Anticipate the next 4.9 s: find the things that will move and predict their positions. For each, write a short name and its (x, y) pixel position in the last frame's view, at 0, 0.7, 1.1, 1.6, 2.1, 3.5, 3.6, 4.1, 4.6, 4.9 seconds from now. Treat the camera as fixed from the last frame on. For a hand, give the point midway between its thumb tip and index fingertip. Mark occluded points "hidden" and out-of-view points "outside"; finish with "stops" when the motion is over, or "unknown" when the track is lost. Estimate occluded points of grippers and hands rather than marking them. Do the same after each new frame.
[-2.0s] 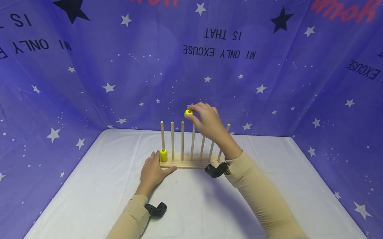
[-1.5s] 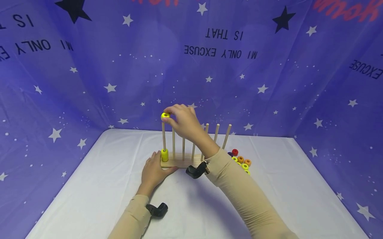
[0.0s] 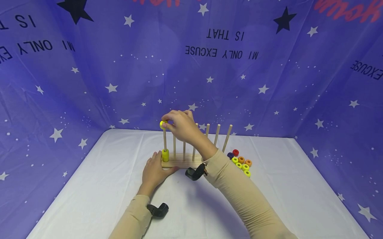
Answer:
yellow bead: (163, 124) (165, 148) stops
yellow bead: (248, 173) (248, 173) (248, 173) (248, 173) (248, 173) (246, 174) (246, 174) (247, 174) (246, 174) (247, 163)
right hand: (160, 123) (162, 122) (171, 117) (196, 112) (226, 119) (245, 172) (245, 173) (244, 176) (244, 175) (245, 164)

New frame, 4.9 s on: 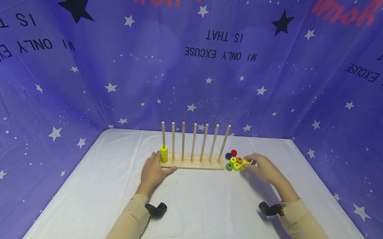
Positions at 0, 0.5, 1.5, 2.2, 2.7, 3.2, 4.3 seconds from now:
yellow bead: (245, 163) (245, 135) (219, 109) (179, 109) (161, 118) (162, 120) (163, 124)
right hand: (244, 164) (244, 135) (216, 108) (175, 108) (157, 118) (157, 121) (158, 124)

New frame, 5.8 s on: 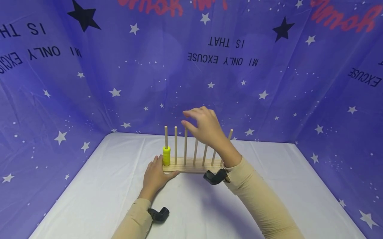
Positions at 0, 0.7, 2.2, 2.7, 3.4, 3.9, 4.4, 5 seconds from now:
yellow bead: (246, 171) (246, 171) (246, 171) (245, 170) (246, 166) (248, 139) (235, 118) (207, 116)
right hand: (181, 119) (231, 136) (246, 177) (244, 172) (245, 166) (247, 139) (234, 117) (205, 115)

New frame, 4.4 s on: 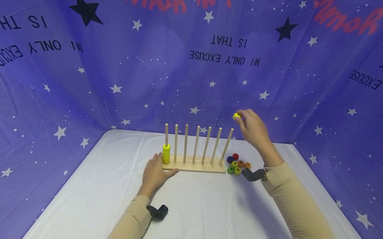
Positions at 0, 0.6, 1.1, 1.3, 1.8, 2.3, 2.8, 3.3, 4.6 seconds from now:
yellow bead: (237, 117) (209, 114) (177, 119) (169, 121) (167, 124) (166, 127) (166, 126) (166, 143) (166, 143)
right hand: (235, 116) (206, 114) (174, 118) (166, 120) (164, 124) (165, 127) (164, 126) (165, 125) (237, 126)

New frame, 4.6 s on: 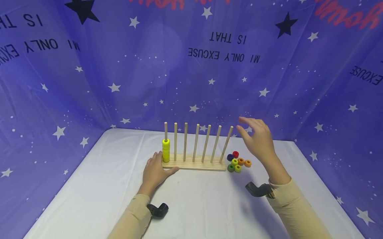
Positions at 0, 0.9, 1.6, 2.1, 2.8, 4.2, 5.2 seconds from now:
yellow bead: (238, 169) (238, 169) (237, 170) (238, 168) (242, 150) (210, 112) (163, 121)
right hand: (237, 124) (240, 161) (237, 168) (236, 170) (239, 150) (207, 112) (160, 122)

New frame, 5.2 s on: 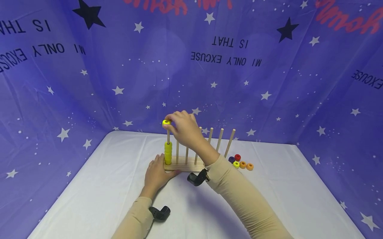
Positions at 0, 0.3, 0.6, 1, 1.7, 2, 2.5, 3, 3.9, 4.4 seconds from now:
yellow bead: (166, 123) (166, 124) (168, 124) (168, 125) (168, 127) (168, 126) (168, 140) stops
right hand: (163, 124) (162, 124) (163, 125) (164, 125) (164, 126) (164, 126) (166, 124) (180, 119) (229, 122) (240, 143)

